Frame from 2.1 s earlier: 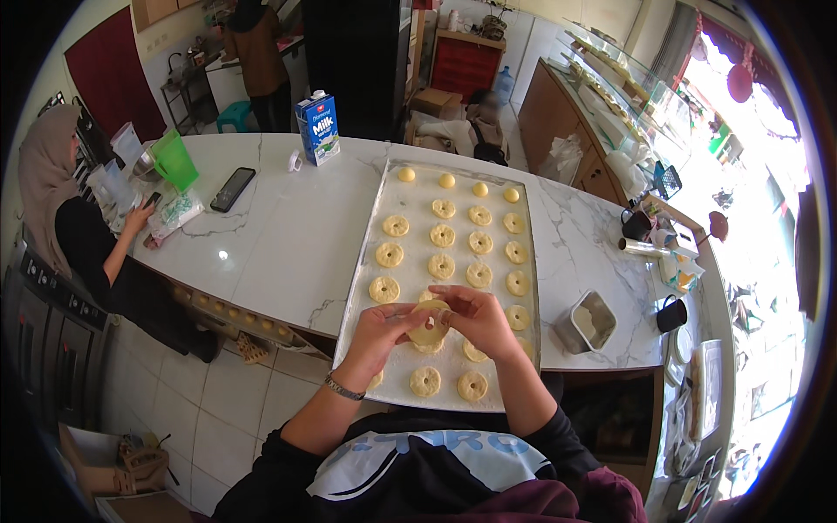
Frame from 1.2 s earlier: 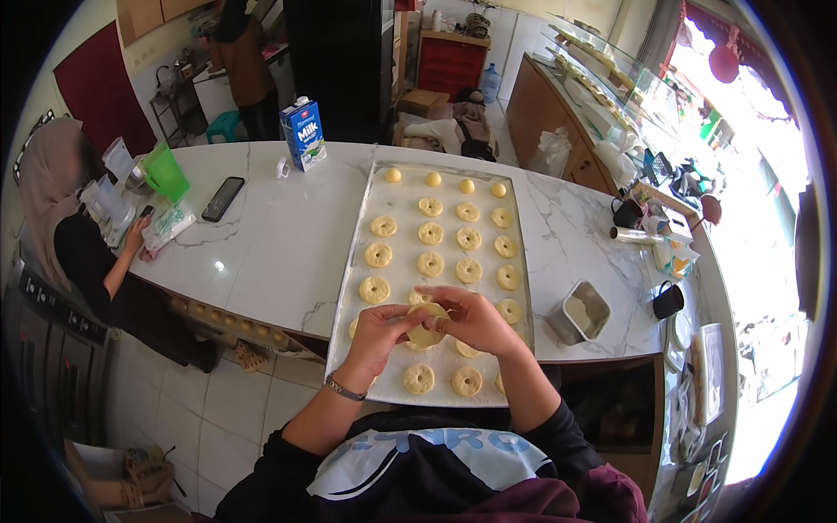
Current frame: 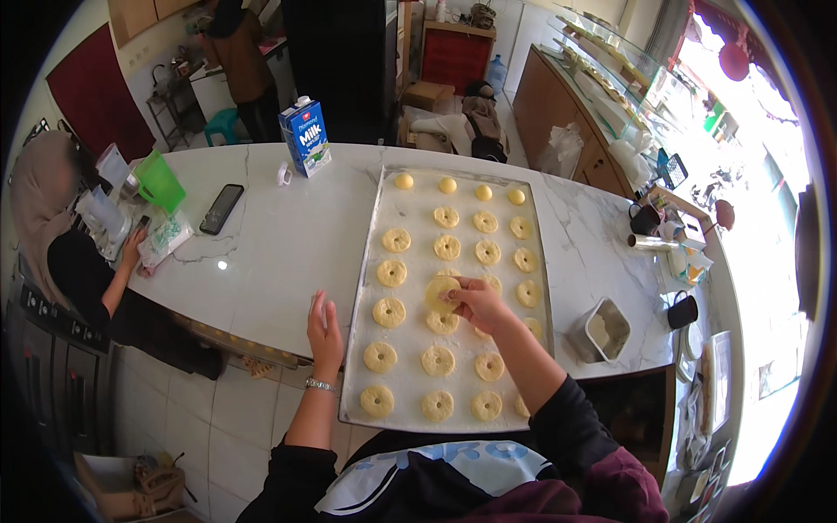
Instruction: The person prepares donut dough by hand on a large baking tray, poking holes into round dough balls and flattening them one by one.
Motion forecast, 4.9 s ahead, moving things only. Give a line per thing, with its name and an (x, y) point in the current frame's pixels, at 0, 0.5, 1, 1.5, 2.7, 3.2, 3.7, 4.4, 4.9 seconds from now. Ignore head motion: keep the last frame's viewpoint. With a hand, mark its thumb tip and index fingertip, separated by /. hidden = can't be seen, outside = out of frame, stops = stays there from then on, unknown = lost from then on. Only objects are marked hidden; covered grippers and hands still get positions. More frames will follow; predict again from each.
pale yellow dough ring: (443, 294) (401, 211) stops
left hand: (334, 306)/(328, 293) (325, 314)/(327, 309) (325, 315)/(329, 312) (317, 309)/(323, 306) (369, 276)/(401, 277) (412, 261)/(462, 269) (335, 322)/(371, 316) (337, 326)/(361, 317) (338, 326)/(356, 318)
right hand: (446, 290)/(439, 280) (402, 214)/(401, 207) (550, 216)/(554, 209) (588, 328)/(590, 331) (567, 324)/(576, 307) (499, 243)/(515, 225) (496, 209)/(510, 195) (499, 207)/(513, 193) (527, 208)/(518, 203)

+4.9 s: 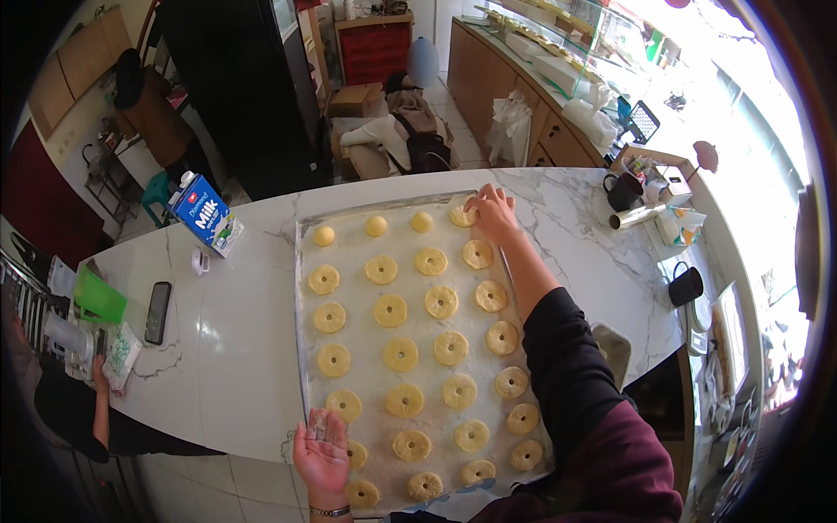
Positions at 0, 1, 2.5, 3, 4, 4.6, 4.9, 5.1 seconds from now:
pale yellow donut dough piece: (462, 216) (395, 305) (414, 461) (442, 483) (430, 494) (431, 491) (434, 486) (443, 488)
left hand: (296, 426)/(311, 415) (328, 405)/(349, 387) (404, 436)/(390, 413) (418, 446)/(413, 426) (425, 462)/(425, 445) (421, 461)/(425, 450) (425, 461)/(429, 447) (432, 459)/(439, 446)
right hand: (479, 217)/(467, 214) (375, 313)/(374, 305) (431, 443)/(417, 423) (445, 461)/(431, 441) (456, 463)/(439, 449) (457, 464)/(443, 448) stops

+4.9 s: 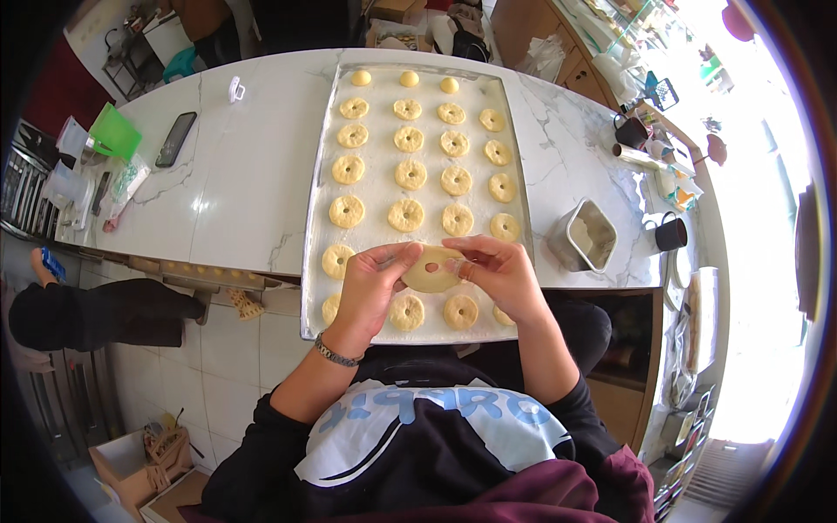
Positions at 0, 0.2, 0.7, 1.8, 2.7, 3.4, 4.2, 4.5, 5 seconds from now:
pale yellow donut dough piece: (432, 268) (440, 274) (450, 278) (445, 267) (457, 263) (460, 225) (488, 97) stops
left hand: (423, 253)/(426, 249) (430, 254)/(435, 252) (434, 256)/(440, 257) (432, 252)/(436, 252) (458, 248)/(457, 245) (353, 176)/(367, 174) (291, 204)/(294, 206) (291, 204)/(296, 207) (294, 198)/(297, 201)
right hand: (454, 266)/(443, 243) (456, 269)/(445, 244) (458, 271)/(448, 247) (462, 263)/(453, 240) (465, 265)/(450, 236) (478, 216)/(455, 210) (484, 103)/(485, 96) (501, 93)/(504, 83) (589, 247)/(586, 241)

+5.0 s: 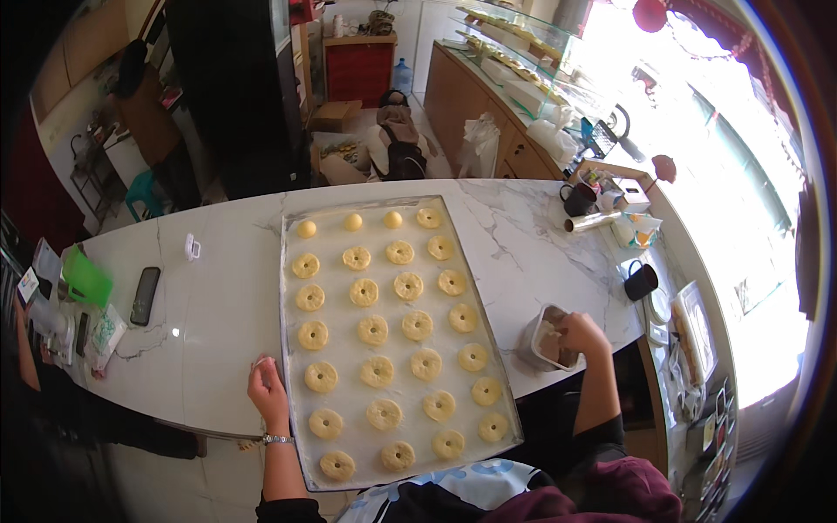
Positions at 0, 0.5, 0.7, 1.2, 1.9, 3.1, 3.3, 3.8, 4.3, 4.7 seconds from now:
pale yellow donut dough piece: (392, 220) (392, 220) (392, 220) (392, 220) (392, 220) (392, 236) (372, 323) (380, 375) (397, 393) (402, 400)
left hand: (268, 362)/(271, 362) (276, 347)/(289, 337) (342, 330)/(382, 329) (313, 351)/(366, 340) (293, 381)/(321, 366) (317, 377)/(339, 369) (321, 370)/(339, 362) (359, 372)/(367, 367) (373, 384)/(368, 369) (374, 389)/(366, 371)
right hand: (559, 337)/(556, 331) (541, 336)/(546, 338) (497, 337)/(508, 316) (400, 281)/(410, 249) unknown

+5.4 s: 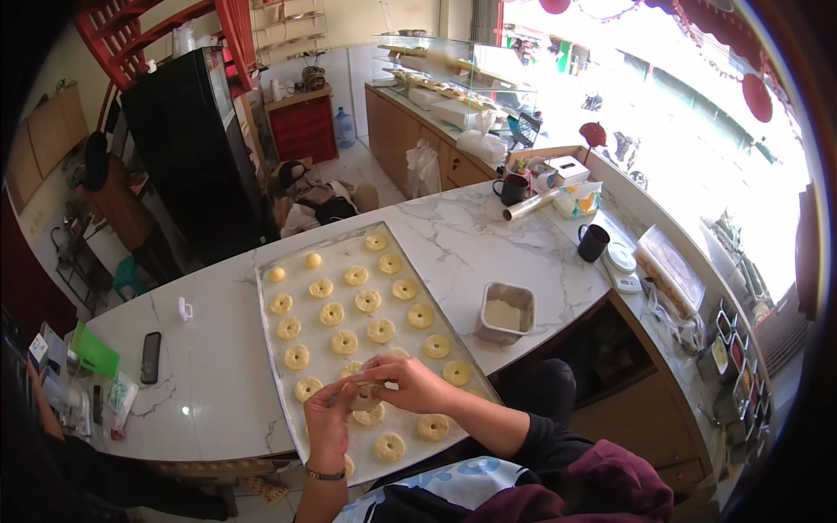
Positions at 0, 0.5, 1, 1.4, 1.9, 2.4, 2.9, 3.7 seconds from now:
pale yellow donut dough piece: (365, 394) (371, 397) (379, 392) (391, 393) (379, 399) (380, 402) (390, 402) (390, 405)
left hand: (349, 388)/(348, 378) (355, 393)/(356, 385) (362, 386)/(364, 379) (371, 384)/(374, 378) (362, 390)/(367, 388) (379, 388)/(383, 386) (390, 390)/(392, 386) (392, 390)/(392, 387)
right hand: (373, 390)/(358, 376) (377, 392)/(362, 377) (390, 385)/(377, 371) (395, 385)/(378, 371) (389, 390)/(371, 377) (400, 392)/(380, 379) (405, 387)/(382, 377) (406, 396)/(377, 386)

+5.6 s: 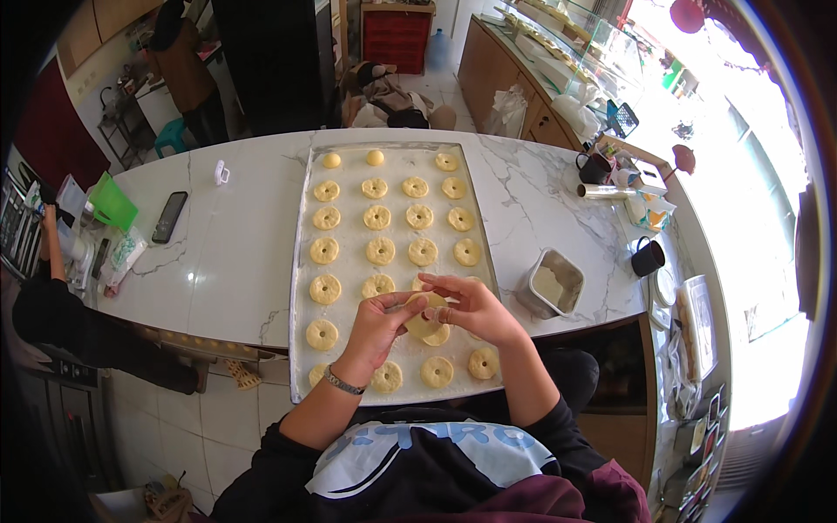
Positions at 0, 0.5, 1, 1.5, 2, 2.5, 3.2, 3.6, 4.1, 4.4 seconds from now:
pale yellow donut dough piece: (426, 315) (424, 287) (433, 168) (415, 161) stops
left hand: (421, 302)/(424, 298) (293, 251)/(296, 246) (284, 274)/(275, 270) (287, 274)/(276, 269) (288, 270)/(276, 267) (289, 269)/(278, 266) (291, 275)/(279, 270) stops
right hand: (433, 314)/(420, 282) (447, 271)/(427, 267) (432, 170)/(431, 165) (433, 155)/(438, 143) (554, 288)/(557, 284) (547, 266)/(553, 264) (360, 175)/(374, 154) (368, 173)/(376, 154) (391, 166)/(382, 165) (385, 176)/(384, 165)

